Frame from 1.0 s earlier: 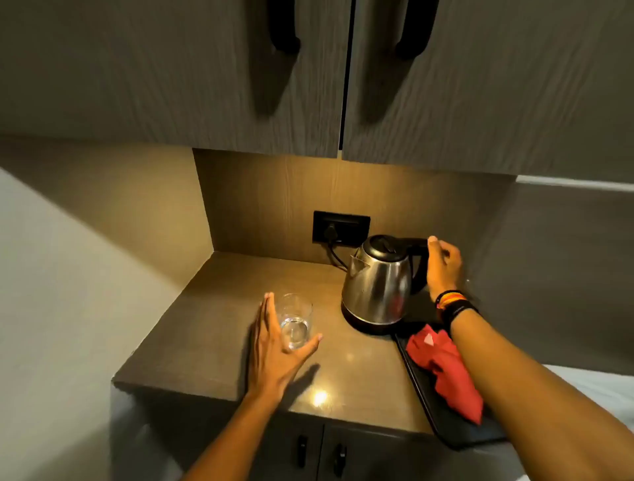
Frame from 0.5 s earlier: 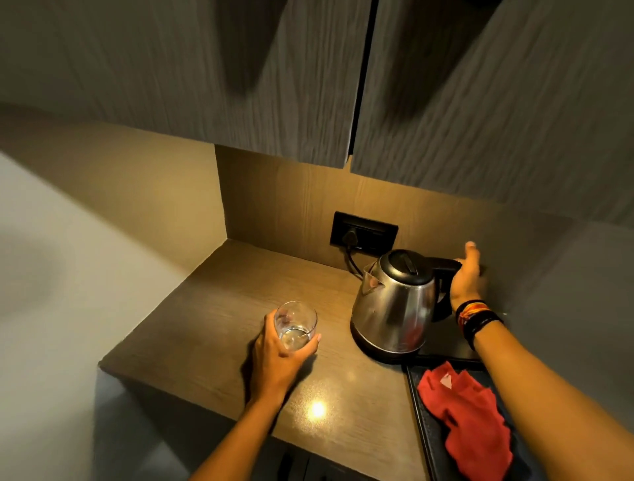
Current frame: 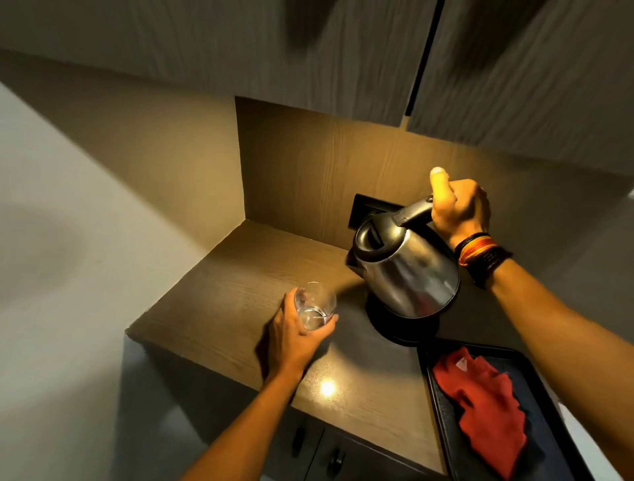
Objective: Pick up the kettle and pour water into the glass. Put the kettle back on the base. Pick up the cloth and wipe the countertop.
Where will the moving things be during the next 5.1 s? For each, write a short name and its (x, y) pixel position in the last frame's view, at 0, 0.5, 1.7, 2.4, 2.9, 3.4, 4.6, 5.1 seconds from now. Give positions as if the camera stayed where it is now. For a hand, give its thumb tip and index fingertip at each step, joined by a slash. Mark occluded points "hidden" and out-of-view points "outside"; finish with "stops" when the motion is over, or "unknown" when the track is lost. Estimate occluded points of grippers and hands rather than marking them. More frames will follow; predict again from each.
stainless steel electric kettle: (408, 268) (391, 283) (392, 267) (404, 277) (421, 279) (414, 287) stops
clear drinking glass: (314, 305) (318, 307) (315, 307) (313, 306) (311, 305) (311, 306) (276, 276) (273, 252)
red cloth: (484, 409) (484, 409) (484, 409) (484, 409) (484, 409) (484, 409) (364, 368) (295, 315)
left hand: (337, 318)/(301, 292) (337, 320)/(299, 287) (337, 317)/(303, 292) (335, 318)/(297, 291) (336, 316)/(299, 290) (336, 318)/(298, 291) (305, 290)/(274, 261) (302, 266)/(273, 239)
right hand: (476, 390)/(447, 364) (374, 197)/(405, 227) (363, 184)/(394, 209) (432, 285)/(433, 292) (475, 405)/(444, 364) (485, 233)/(466, 254) (338, 365)/(353, 338) (262, 324)/(269, 294)

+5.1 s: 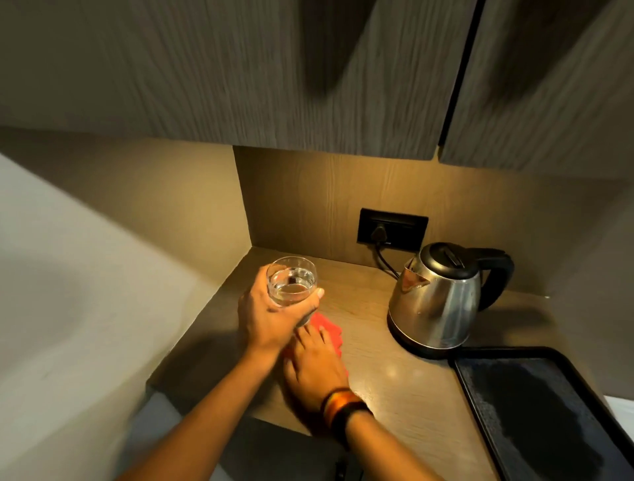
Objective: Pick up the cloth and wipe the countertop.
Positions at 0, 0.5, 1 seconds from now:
clear drinking glass: (291, 283) (284, 272) (292, 287)
red cloth: (319, 342) (324, 303) (339, 334)
left hand: (323, 294)/(289, 269) (313, 280)/(278, 258) (323, 295)/(288, 274)
right hand: (287, 356)/(289, 323) (298, 305)/(313, 283) (313, 343)/(320, 313)

